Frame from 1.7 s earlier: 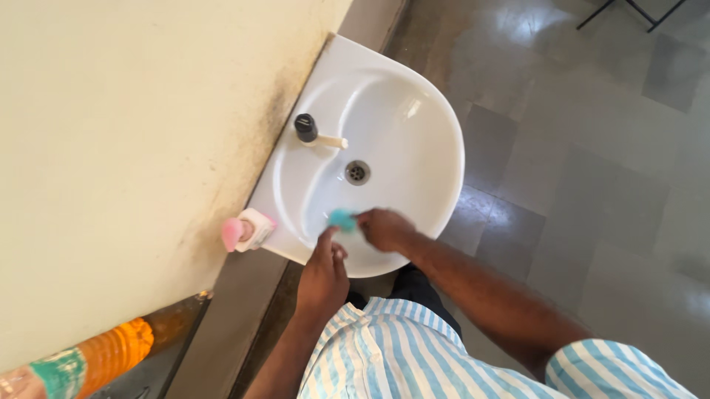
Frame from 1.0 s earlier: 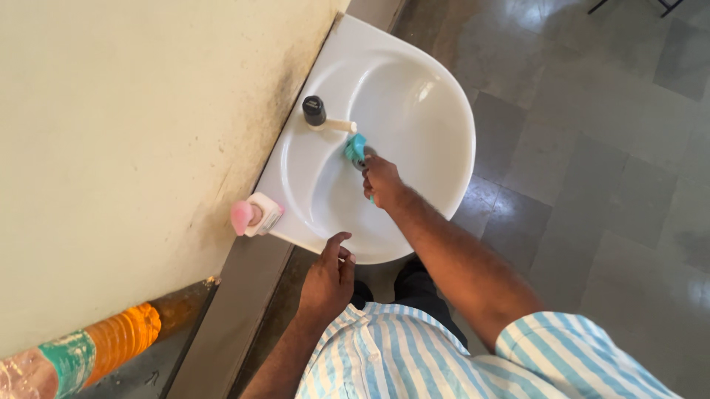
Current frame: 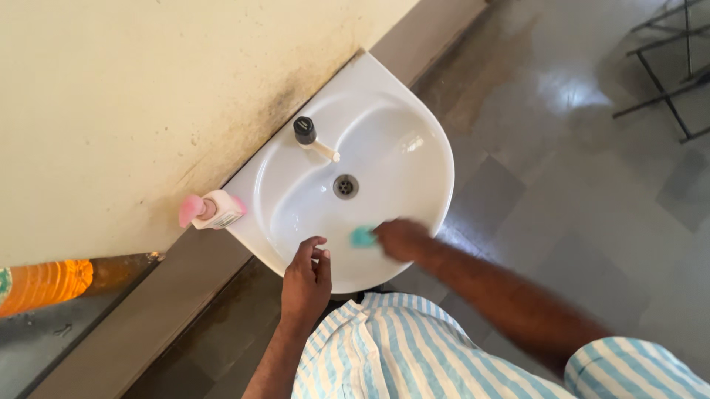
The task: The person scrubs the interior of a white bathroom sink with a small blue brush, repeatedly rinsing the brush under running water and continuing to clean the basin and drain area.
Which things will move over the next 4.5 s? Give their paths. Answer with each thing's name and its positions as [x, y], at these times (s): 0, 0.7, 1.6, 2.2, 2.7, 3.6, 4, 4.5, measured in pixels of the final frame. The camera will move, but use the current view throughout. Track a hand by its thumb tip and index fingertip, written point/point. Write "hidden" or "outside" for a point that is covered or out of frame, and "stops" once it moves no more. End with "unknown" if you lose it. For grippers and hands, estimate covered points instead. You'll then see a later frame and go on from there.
small blue scrub brush: [366, 236] [432, 118] [394, 143] [381, 220] [319, 239] [334, 181] [365, 143] [343, 170]
left hand: [326, 253]/[323, 241] [392, 255]/[383, 243] [400, 251]/[390, 239] [360, 246]/[357, 232] [292, 259]/[279, 251] [273, 266]/[264, 256] [273, 266]/[268, 260] [285, 254]/[281, 251]
right hand: [384, 242]/[375, 234] [450, 135]/[438, 122] [415, 148]/[402, 144] [399, 225]/[386, 219] [342, 246]/[330, 237] [338, 190]/[336, 189] [366, 161]/[360, 153] [349, 184]/[344, 187]

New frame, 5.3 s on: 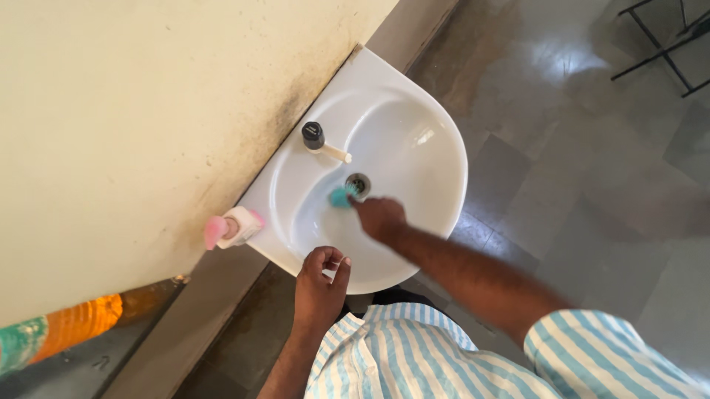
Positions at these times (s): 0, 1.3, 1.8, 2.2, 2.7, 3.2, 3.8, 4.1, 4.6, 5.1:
small blue scrub brush: [344, 197] [377, 160] [352, 231] [417, 182] [352, 205] [371, 153] [339, 238] [395, 188] [360, 230] [376, 165]
left hand: [347, 261]/[340, 258] [399, 266]/[386, 264] [397, 259]/[383, 254] [356, 263]/[343, 254] [327, 262]/[316, 251] [320, 269]/[310, 257] [322, 263]/[317, 256] [321, 269]/[316, 261] [326, 262]/[319, 254] [371, 277]/[363, 270]
right hand: [365, 214]/[345, 198] [401, 168]/[383, 158] [375, 237]/[358, 227] [434, 194]/[423, 180] [364, 215]/[358, 200] [370, 165]/[371, 157] [356, 248]/[349, 234] [407, 199]/[400, 188] [376, 233]/[364, 223] [399, 174]/[384, 164]

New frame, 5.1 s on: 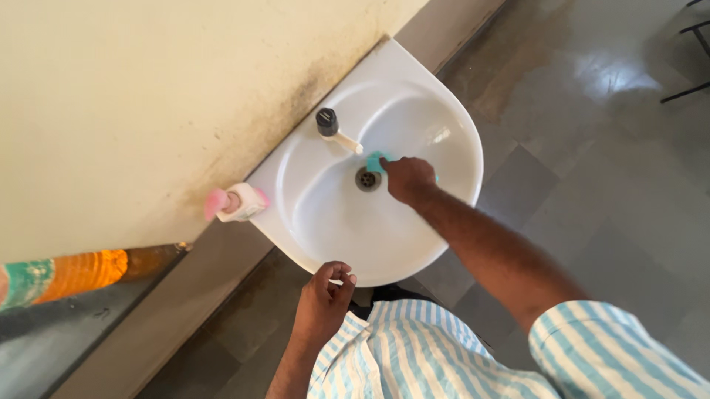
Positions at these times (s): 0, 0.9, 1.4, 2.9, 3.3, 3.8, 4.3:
small blue scrub brush: [377, 163] [417, 185] [411, 216] [386, 151] [413, 144] [418, 198] [370, 202]
left hand: [353, 276]/[347, 268] [353, 263]/[342, 258] [346, 283]/[336, 279] [459, 227]/[454, 230] [454, 242]/[450, 245] [454, 235]/[446, 238] [419, 247]/[411, 249]
right hand: [399, 175]/[385, 162] [426, 197]/[417, 188] [433, 228]/[414, 213] [413, 143]/[393, 148] [434, 142]/[422, 143] [432, 188]/[419, 192] [391, 197]/[375, 196]

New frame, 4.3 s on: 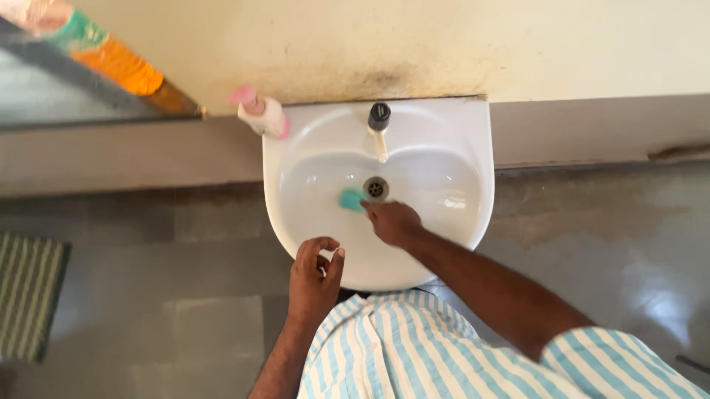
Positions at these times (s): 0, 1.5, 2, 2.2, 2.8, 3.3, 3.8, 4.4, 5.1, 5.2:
small blue scrub brush: [354, 201] [332, 179] [391, 177] [384, 173] [400, 215] [437, 231] [385, 237] [310, 198] [353, 114] [330, 117]
pink and white soap pump bottle: [264, 115] [264, 115] [264, 115] [264, 115] [264, 115] [264, 115] [264, 115] [290, 114] [237, 77] [235, 75]
left hand: [341, 251]/[336, 247] [294, 121]/[262, 92] [281, 130]/[241, 85] [274, 145]/[239, 104] [285, 196]/[251, 156] [281, 204]/[261, 179] [284, 228]/[266, 196] [301, 144]/[283, 98] [254, 108]/[250, 84] [251, 105]/[248, 82]
right hand: [370, 212]/[361, 201] [340, 194]/[343, 182] [392, 204]/[392, 183] [384, 200]/[387, 186] [390, 232]/[395, 220] [435, 253]/[437, 242] [386, 253]/[386, 240] [311, 212]/[319, 199] [339, 139]/[355, 121] [324, 140]/[338, 123]

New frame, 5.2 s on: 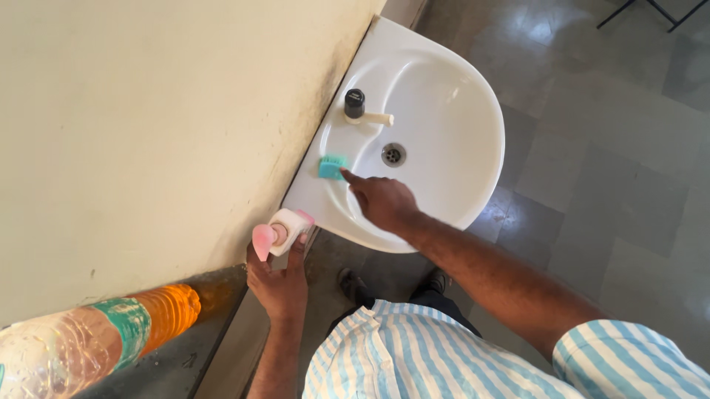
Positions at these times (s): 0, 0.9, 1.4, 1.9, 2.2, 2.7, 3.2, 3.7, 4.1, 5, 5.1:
small blue scrub brush: [333, 168] [318, 221] [307, 208] [333, 170] [332, 164] [415, 204] [389, 191] [439, 204] [453, 207] [451, 178] [453, 182]
pink and white soap pump bottle: [284, 232] [274, 246] [269, 252] [292, 198] [294, 192] [293, 201] [351, 200] [436, 190] [469, 192] [404, 191] [403, 194]
left hand: [302, 235]/[270, 230] [292, 249]/[261, 245] [287, 254]/[259, 251] [307, 204]/[280, 196] [309, 204]/[284, 193] [313, 211]/[277, 198] [361, 194]/[329, 181] [446, 181]/[411, 165] [450, 172]/[445, 166] [416, 178]/[412, 189] [416, 185]/[410, 194]
right hand: [354, 185]/[342, 163] [339, 233]/[323, 219] [343, 226]/[317, 204] [351, 189]/[339, 167] [349, 181]/[339, 162] [427, 218]/[422, 204] [398, 201]/[384, 198] [429, 182]/[435, 208] [439, 196]/[438, 213] [454, 195]/[447, 181] [456, 200]/[450, 187]

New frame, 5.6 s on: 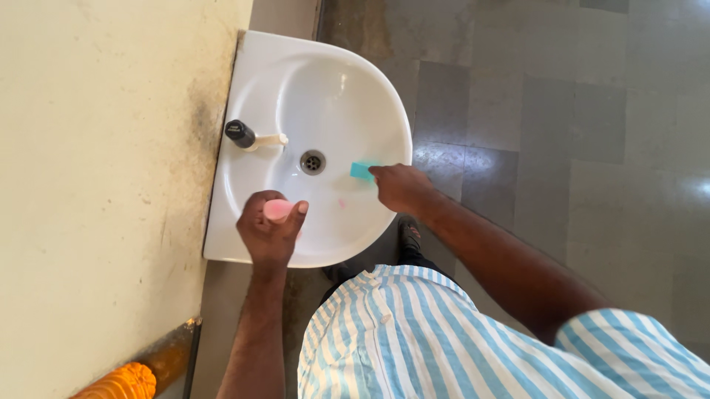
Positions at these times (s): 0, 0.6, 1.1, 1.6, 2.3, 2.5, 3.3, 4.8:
small blue scrub brush: [365, 171] [346, 168] [351, 165] [372, 169] [331, 185] [317, 218] [342, 89] [366, 152]
pink and white soap pump bottle: [278, 216] [211, 216] [213, 209] [198, 240] [194, 236] [196, 232] [221, 220] [221, 220]
left hand: [303, 203]/[286, 205] [230, 194]/[205, 197] [239, 202]/[198, 185] [224, 229]/[183, 221] [224, 230]/[156, 240] [230, 229]/[162, 240] [362, 209]/[326, 212] [337, 201]/[319, 204]
right hand: [382, 182]/[375, 172] [361, 183]/[351, 174] [365, 179]/[356, 165] [391, 181]/[380, 168] [347, 193]/[347, 191] [342, 219]/[330, 213] [364, 92]/[352, 92] [383, 148]/[365, 152]

